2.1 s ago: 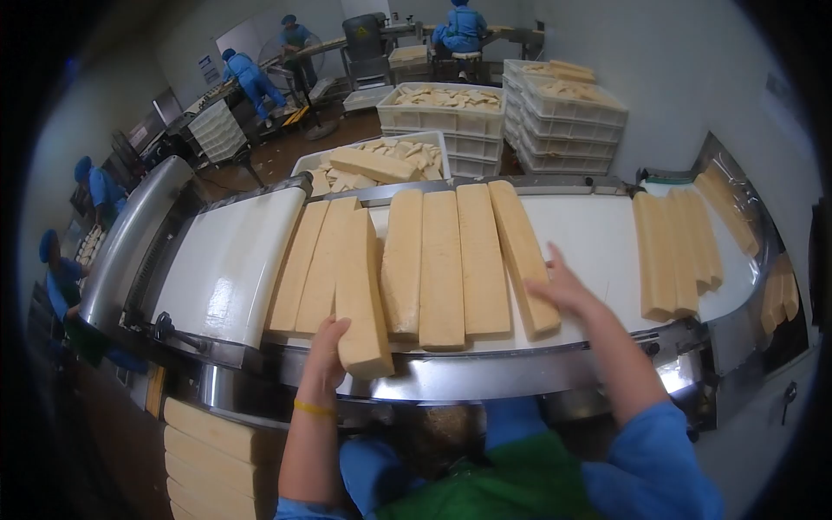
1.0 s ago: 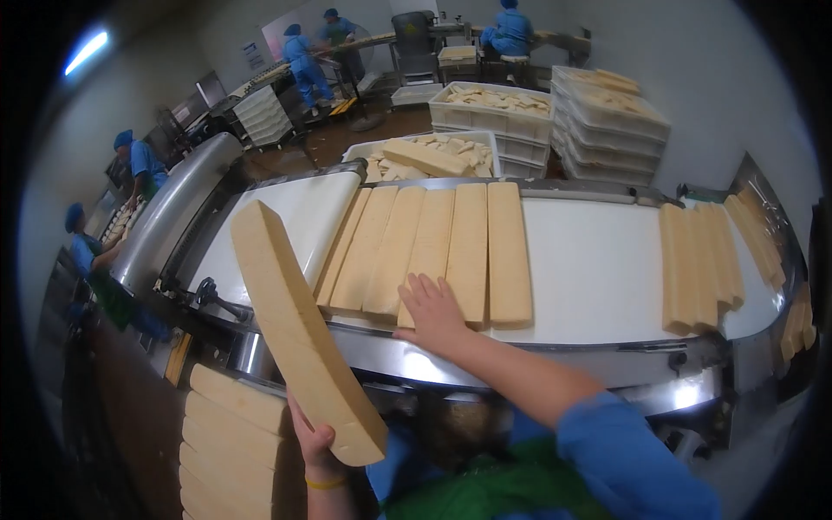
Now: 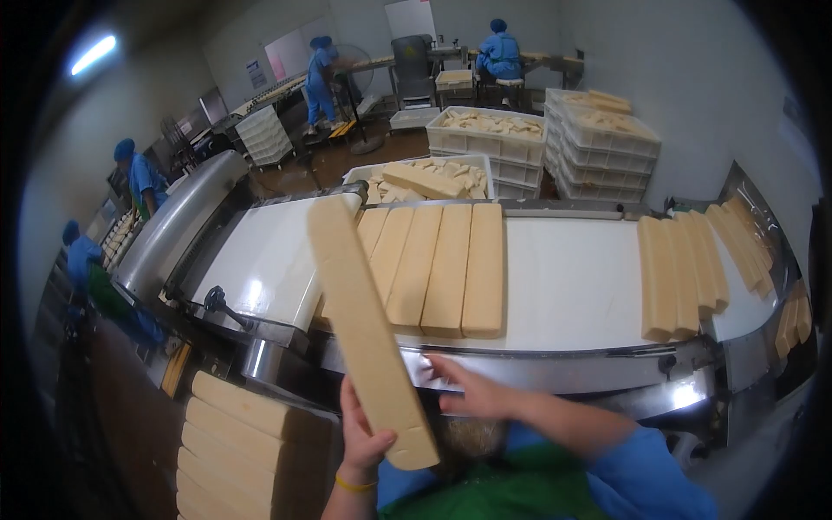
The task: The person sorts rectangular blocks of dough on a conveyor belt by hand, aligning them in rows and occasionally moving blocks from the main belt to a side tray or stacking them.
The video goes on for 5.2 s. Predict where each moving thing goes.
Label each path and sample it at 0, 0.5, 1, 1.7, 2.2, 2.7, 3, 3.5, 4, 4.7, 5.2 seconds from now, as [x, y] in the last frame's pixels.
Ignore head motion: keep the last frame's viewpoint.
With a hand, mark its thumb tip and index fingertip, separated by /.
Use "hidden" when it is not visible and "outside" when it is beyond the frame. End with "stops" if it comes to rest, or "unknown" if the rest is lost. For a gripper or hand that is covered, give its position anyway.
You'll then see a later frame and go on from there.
long dough block: [370, 331] [482, 256] [413, 172] [428, 180] stops
long dough block: [485, 269] [485, 269] [485, 269] [485, 269] [515, 265] [516, 260] [513, 252] [516, 247] [512, 243] [505, 242] [499, 245]
long dough block: [655, 277] [655, 277] [655, 277] [646, 260] [684, 266] [531, 240] stops
long dough block: hidden hidden hidden [687, 265] [687, 265] [704, 260] [669, 258] [567, 238] stops
long dough block: hidden hidden hidden [701, 261] [701, 261] [701, 261] [701, 261] [663, 271] [569, 283] stops
long dough block: hidden hidden hidden hidden [733, 240] [733, 240] [733, 240] [733, 240] [693, 237] [647, 275] [647, 275]
long dough block: hidden hidden hidden hidden hidden hidden hidden [726, 256] [726, 256] [699, 262] [648, 254]
left hand: [393, 432]/[355, 367] [466, 344]/[454, 303] [459, 336]/[452, 295] [452, 335]/[444, 296] [498, 345]/[495, 313] [506, 341]/[502, 298] [518, 336]/[515, 290] [512, 336]/[508, 290] [504, 336]/[498, 287] [493, 337]/[488, 285] [498, 347]/[489, 288]
right hand: [432, 409]/[424, 356] [529, 322]/[503, 291] [452, 160]/[435, 170] [623, 315]/[646, 293] [655, 317]/[674, 291] [679, 299]/[692, 279] [660, 308]/[661, 295] [665, 315]/[675, 297] [685, 278]/[707, 269] [716, 295]/[710, 304] [633, 300]/[645, 274]

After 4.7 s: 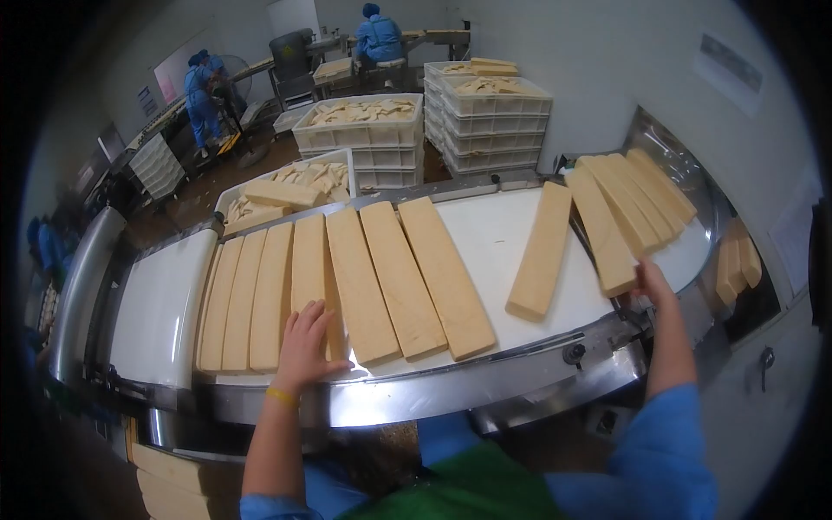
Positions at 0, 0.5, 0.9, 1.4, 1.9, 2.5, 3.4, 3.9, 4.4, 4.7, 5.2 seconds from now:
long dough block: [309, 276] [282, 292] [267, 297] [247, 302] stops
long dough block: [446, 277] [446, 277] [446, 277] [446, 277] [385, 269] [324, 279] stops
long dough block: [539, 250] [539, 250] [539, 250] [433, 264] [369, 265] stops
long dough block: [599, 230] [516, 245] [471, 255] [469, 255] [404, 261] stops
long dough block: hidden [586, 218] [586, 218] [586, 218] [586, 218] [582, 224] [418, 260] stops
long dough block: hidden hidden hidden [612, 213] [612, 213] [612, 213] [576, 238] [474, 249] stops
long dough block: hidden hidden hidden hidden [631, 206] [631, 206] [613, 207] [613, 237] [528, 245] [521, 243] [498, 244]
long dough block: hidden hidden hidden [628, 205] [628, 205] [628, 205] [628, 205] [628, 205] [628, 205] [628, 205] [608, 203]
left hand: [348, 365]/[330, 311] [352, 377]/[328, 316] [323, 367]/[303, 320] [362, 362]/[343, 317] [399, 332]/[380, 298] [421, 315]/[401, 280] [428, 313]/[407, 281] [420, 315]/[399, 281] [412, 317]/[392, 283] [415, 324]/[396, 287] [461, 342]/[454, 296]
right hand: [630, 260]/[626, 268] [514, 292]/[527, 257] [468, 303]/[486, 258] [443, 356]/[444, 309] [516, 238]/[523, 222] [602, 270]/[621, 252] [629, 249]/[638, 248] [641, 249]/[631, 270] [530, 281]/[544, 251] [537, 322]/[539, 268] [584, 242]/[601, 224]

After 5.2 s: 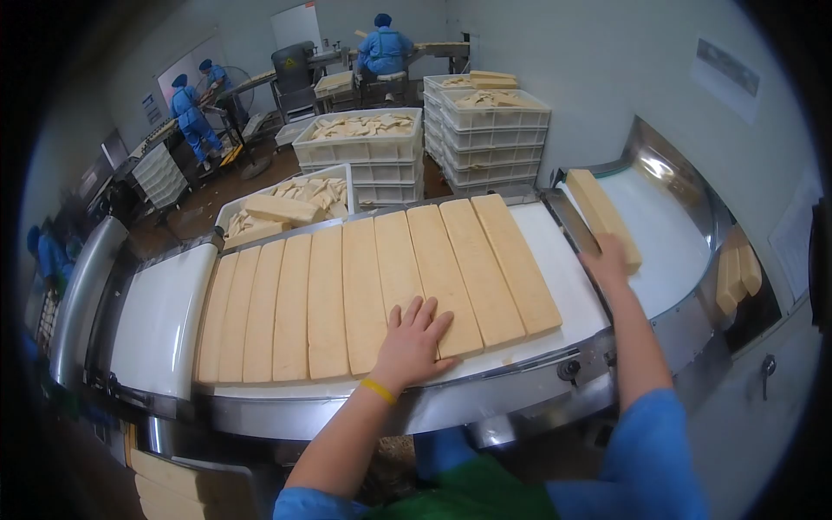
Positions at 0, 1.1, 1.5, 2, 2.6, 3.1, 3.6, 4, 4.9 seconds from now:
long dough block: [602, 218] [506, 272] [465, 296] stops
left hand: [455, 359]/[448, 314] [419, 376]/[415, 345] [239, 440]/[230, 431] [188, 509]/[176, 507] stops
right hand: [580, 257]/[598, 238] [537, 299]/[540, 281] [384, 466]/[377, 463] [418, 456]/[410, 444] stops

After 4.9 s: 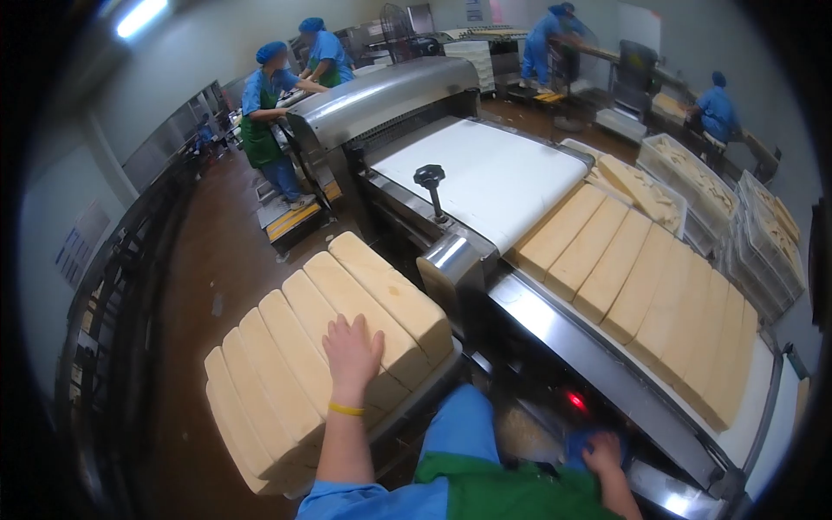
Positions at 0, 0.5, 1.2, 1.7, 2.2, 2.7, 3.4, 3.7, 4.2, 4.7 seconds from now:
left hand: [379, 336]/[359, 318] [378, 334]/[359, 317] [376, 332]/[360, 314] [378, 332]/[360, 314] [376, 332]/[360, 314] [376, 332]/[359, 315] [365, 326]/[351, 311] stops
right hand: [582, 453]/[586, 444] [583, 452]/[588, 443] [598, 414]/[593, 414] [601, 408]/[594, 409] [601, 409]/[595, 409] [601, 440]/[609, 430] [596, 440]/[611, 427] [596, 441]/[612, 429] [584, 450]/[597, 438] [731, 388]/[733, 385]

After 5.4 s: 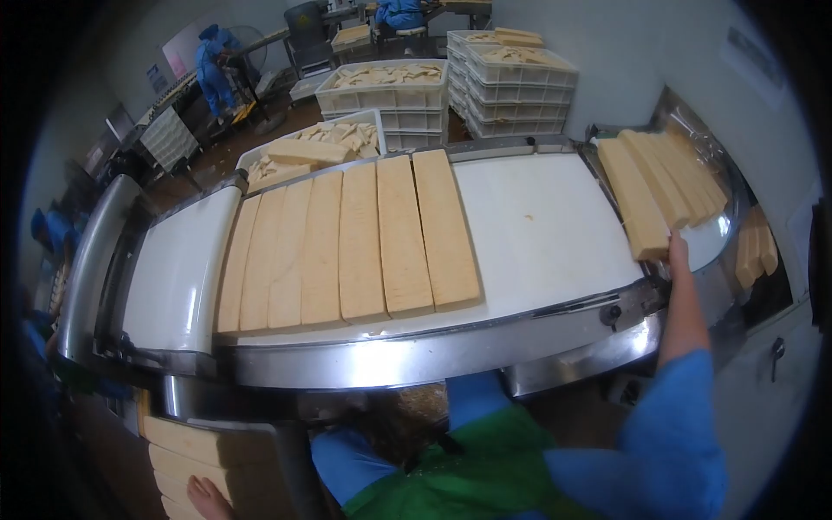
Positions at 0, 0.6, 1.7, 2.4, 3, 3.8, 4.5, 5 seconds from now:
long dough block: [633, 199] [464, 220] [452, 226] [452, 226] [438, 219] [423, 224] [403, 230] [376, 228]
long dough block: [657, 178] [657, 178] [657, 178] [618, 173] [457, 213] stops
long dough block: hidden hidden [652, 184] [652, 184] [636, 170] [494, 213] stops
long dough block: hidden hidden hidden [662, 179] [662, 179] [634, 190] [517, 205] [509, 211]
left hand: [199, 478]/[188, 476] [199, 477]/[188, 475] [198, 477]/[188, 474] [288, 380]/[280, 365] [451, 305]/[431, 250] [438, 306]/[418, 251] [422, 310]/[401, 255] [440, 307]/[429, 260]
right hand: [663, 223]/[659, 230] [473, 275]/[478, 237] [470, 335]/[465, 318] [611, 220]/[633, 205] [644, 217]/[659, 208] [650, 221]/[653, 231] [532, 272]/[531, 232] [515, 285]/[520, 238]

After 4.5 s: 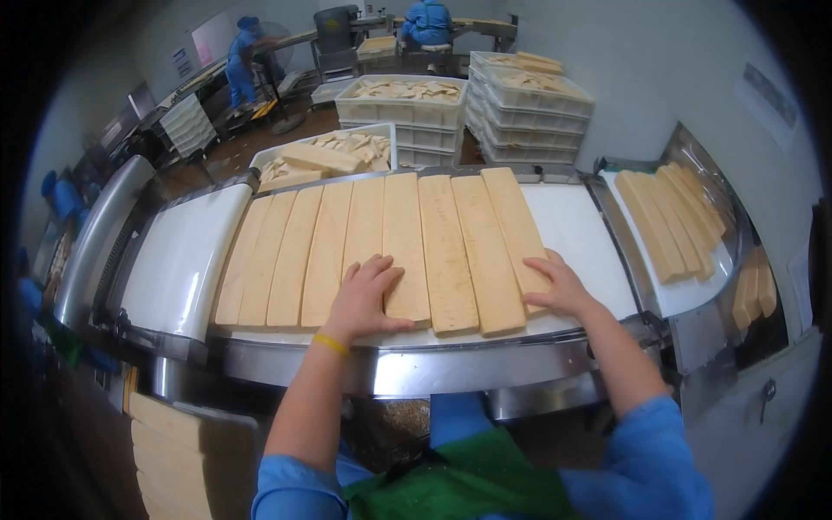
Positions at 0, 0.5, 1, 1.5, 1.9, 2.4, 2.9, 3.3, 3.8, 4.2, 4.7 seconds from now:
long dough block: [404, 247] [379, 243] [379, 243] [379, 243] [379, 243] [379, 243] hidden hidden hidden hidden hidden
long dough block: [517, 234] [510, 238] [484, 239] stops
long dough block: [649, 226] [649, 226] [629, 219] [605, 238] [528, 237] [488, 247] stops
long dough block: [668, 221] [668, 221] [668, 221] [668, 221] [668, 221] [610, 242] [134, 509] outside outside outside outside
left hand: [413, 327]/[398, 272] [431, 326]/[425, 280] [427, 325]/[418, 281] [419, 325]/[409, 282] [452, 328]/[442, 274] [447, 329]/[434, 274] [412, 369]/[368, 313] outside unknown
right hand: [525, 301]/[528, 261] [507, 312]/[516, 267] [633, 266]/[654, 251] [579, 285]/[602, 254] [544, 279]/[546, 258] [618, 272]/[633, 247] [464, 424]/[466, 326] [335, 482]/[316, 464] [324, 502]/[309, 493] [333, 498]/[321, 489] [346, 499]/[334, 489]

